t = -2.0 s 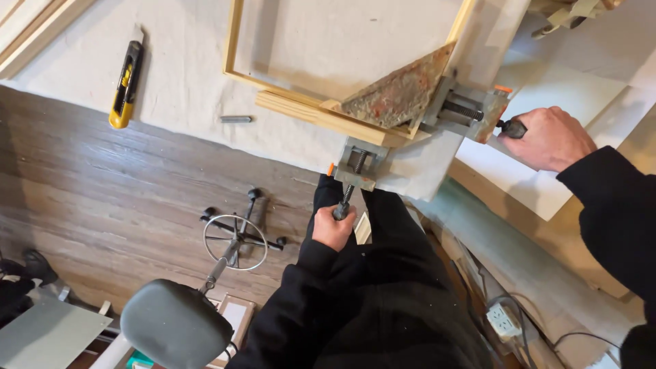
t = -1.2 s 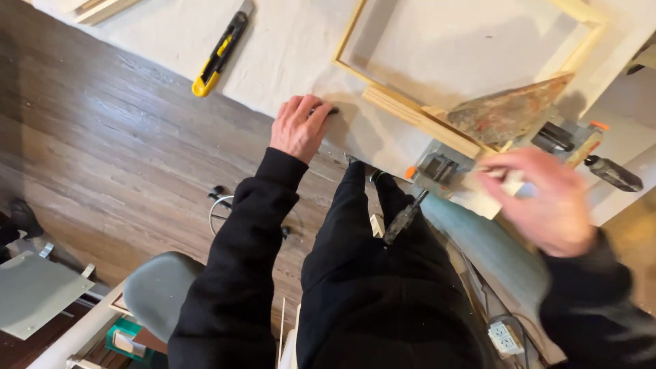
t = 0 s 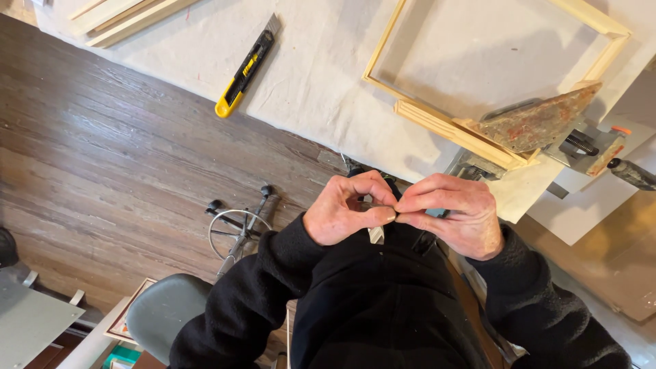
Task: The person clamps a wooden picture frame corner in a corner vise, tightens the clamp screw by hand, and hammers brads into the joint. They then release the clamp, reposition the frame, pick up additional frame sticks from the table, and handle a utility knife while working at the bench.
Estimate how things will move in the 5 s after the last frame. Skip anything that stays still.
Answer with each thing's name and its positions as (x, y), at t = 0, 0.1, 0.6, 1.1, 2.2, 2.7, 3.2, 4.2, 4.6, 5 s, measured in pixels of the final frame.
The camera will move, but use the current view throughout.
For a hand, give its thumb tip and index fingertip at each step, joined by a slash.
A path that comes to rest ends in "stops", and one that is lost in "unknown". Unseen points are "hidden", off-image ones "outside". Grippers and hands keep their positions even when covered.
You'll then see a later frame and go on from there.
small gray strip of frame nails: (390, 210) (391, 213) (393, 207) (350, 112) stops
single small metal frame nail: hidden hidden (407, 210) (433, 177) (530, 164) hidden hidden hidden hidden hidden
left hand: (389, 216)/(391, 213) (391, 221)/(396, 215) (394, 220)/(400, 212) (350, 118)/(351, 105) (520, 179)/(529, 168) (517, 178)/(525, 168) (521, 173)/(526, 166) (514, 168)/(517, 161) stops
right hand: (402, 220)/(403, 204) (404, 223)/(407, 207) (414, 219)/(420, 206) (445, 176)/(438, 183) (537, 177)/(536, 167) unknown

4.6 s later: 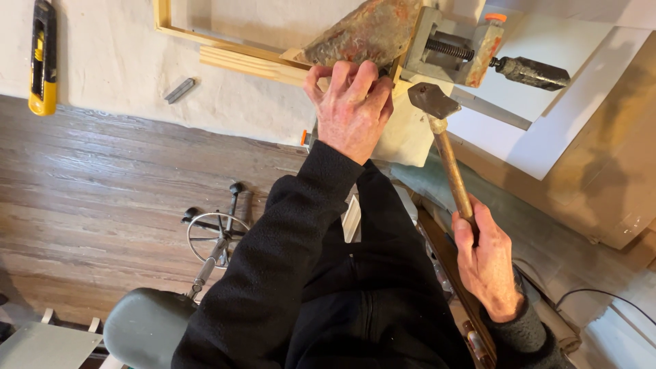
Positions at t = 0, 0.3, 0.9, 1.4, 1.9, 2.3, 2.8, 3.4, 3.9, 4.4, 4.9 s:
wooden-handled hammer: (450, 164) (448, 161) (434, 152) (442, 148) (443, 151) (449, 155) (477, 154) (414, 132) (436, 134) (429, 120) (453, 141)
left hand: (387, 94)/(384, 87) (386, 95)/(384, 85) (386, 91)/(383, 78) (386, 88)/(382, 80) (381, 87)/(378, 80) (364, 84)/(363, 78) (370, 78)/outside (366, 84)/(366, 3) (366, 87)/(364, 6) stops
right hand: (461, 217)/(463, 193) (460, 215)/(462, 191) (449, 207)/(455, 182) (449, 205)/(454, 180) (450, 209)/(453, 184) (458, 212)/(460, 188) (463, 218)/(462, 197) (425, 183)/(428, 168) (433, 185)/(435, 168) stops

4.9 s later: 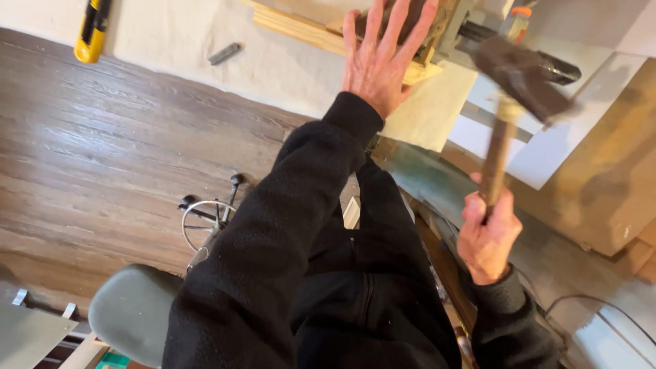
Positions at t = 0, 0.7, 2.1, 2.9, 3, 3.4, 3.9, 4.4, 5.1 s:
wooden-handled hammer: (500, 149) (557, 123) outside stops
black clamp screw handle: (554, 69) (554, 69) (525, 131) (565, 124) (573, 117) (582, 116) (585, 126) (594, 121) (570, 110)
black clamp screw handle: hidden hidden (330, 197) (332, 211) (331, 208) (333, 207) (333, 207) (331, 210) hidden
left hand: (412, 88)/(434, 3) (417, 96)/(441, 6) (343, 194)/(335, 203) (352, 215)/(334, 202) (345, 213)/(327, 204) (323, 203)/(343, 209) (325, 204)/(337, 207) (318, 200)/(341, 210) (375, 117)/(346, 63)
right hand: (473, 193)/(478, 176) (539, 188)/(534, 170) (497, 137)/(507, 135) (567, 94)/(529, 142) (557, 104)/(541, 142) (549, 125)/(545, 112) (544, 124)/(564, 105) (541, 126)/(553, 114) (545, 132)/(588, 107)

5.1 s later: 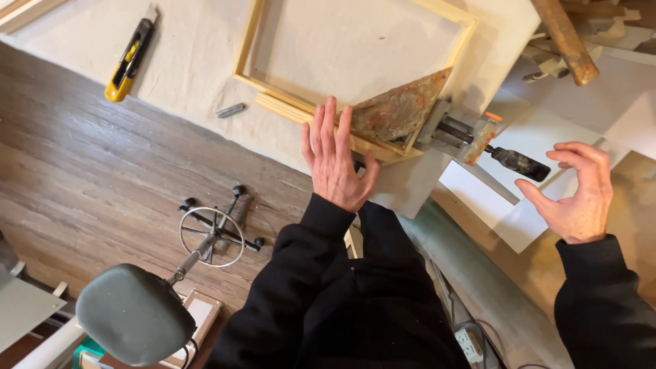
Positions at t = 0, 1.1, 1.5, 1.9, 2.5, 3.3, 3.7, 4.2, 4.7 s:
light wooden picture frame: (355, 54) (355, 54) (340, 76) (330, 69) hidden hidden hidden outside outside
mottled triangular stone slab: (400, 111) (347, 86) (337, 61) stops
left hand: (369, 154)/(346, 108) (347, 118)/(327, 64) (329, 144)/(319, 128) (312, 131)/(312, 96) (218, 141)/(190, 81) (205, 233)/(178, 204) (203, 246)/(181, 223) (196, 243)/(171, 222) (188, 247)/(159, 226)
right hand: (520, 180)/(555, 161) (468, 111)/(482, 89) (446, 51)/(448, 29) (463, 21)/(465, 13) (451, 85)/(441, 55) (365, 262)/(351, 209) (367, 318)/(355, 288) outside/(440, 275) outside/(391, 205)

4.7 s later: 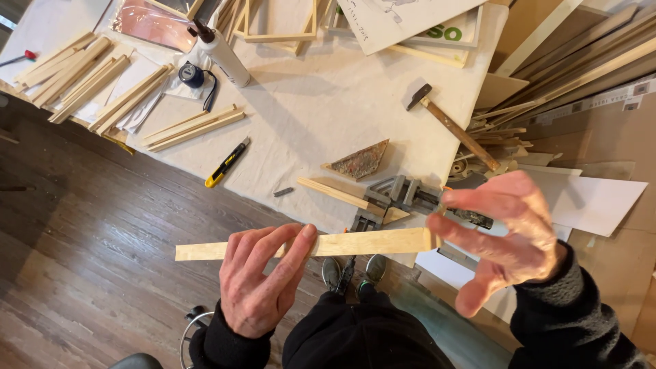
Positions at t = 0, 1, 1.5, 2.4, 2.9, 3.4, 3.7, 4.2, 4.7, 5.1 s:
light wooden picture frame: (308, 245) (206, 240) (244, 204) (301, 149) outside outside (292, 18) stops
yellow and black utility knife: (228, 163) (228, 163) (228, 163) (228, 163) (228, 163) (228, 163) (228, 163) (228, 163) (228, 163) (270, 162)
bunch of light wooden frame sticks: (195, 128) (195, 128) (195, 128) (195, 128) (195, 128) (195, 128) (195, 128) (195, 128) (235, 132) (249, 135)
left hand: (306, 251)/(310, 226) (219, 232)/(215, 215) unknown
right hand: (461, 324)/(433, 220) (513, 239)/(513, 244) (444, 306)/(445, 303) (354, 267)/(363, 240) (334, 70)/(338, 53) (311, 31)/(314, 26) (319, 52)/(329, 42) (313, 170)/(313, 177) (293, 180)/(292, 177) (252, 189)/(250, 180)

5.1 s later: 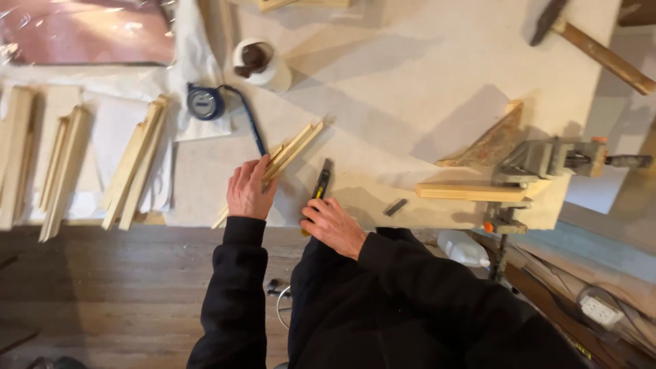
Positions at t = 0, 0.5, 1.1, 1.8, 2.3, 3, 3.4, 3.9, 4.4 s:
yellow and black utility knife: (320, 193) (319, 185) (322, 173) (585, 221) (572, 229) (573, 229) (586, 222) (625, 233) (498, 234)
bunch of light wooden frame sticks: (275, 169) (276, 166) (293, 153) stops
left hand: (273, 180)/(266, 156) (281, 180)/(268, 156) (335, 196)/(323, 179) (516, 201)/(540, 177) (510, 198)/(531, 178) (507, 197)/(526, 178) (504, 196)/(523, 175) (539, 219)/(545, 189) (422, 269)/(425, 270)
right hand: (312, 232)/(305, 222) (321, 220)/(314, 210) (405, 224)/(393, 203) (574, 205)/(587, 194) (563, 214)/(569, 194) (564, 217)/(566, 195) (566, 211)/(571, 193) (592, 229)/(581, 214) (481, 244)/(473, 244)

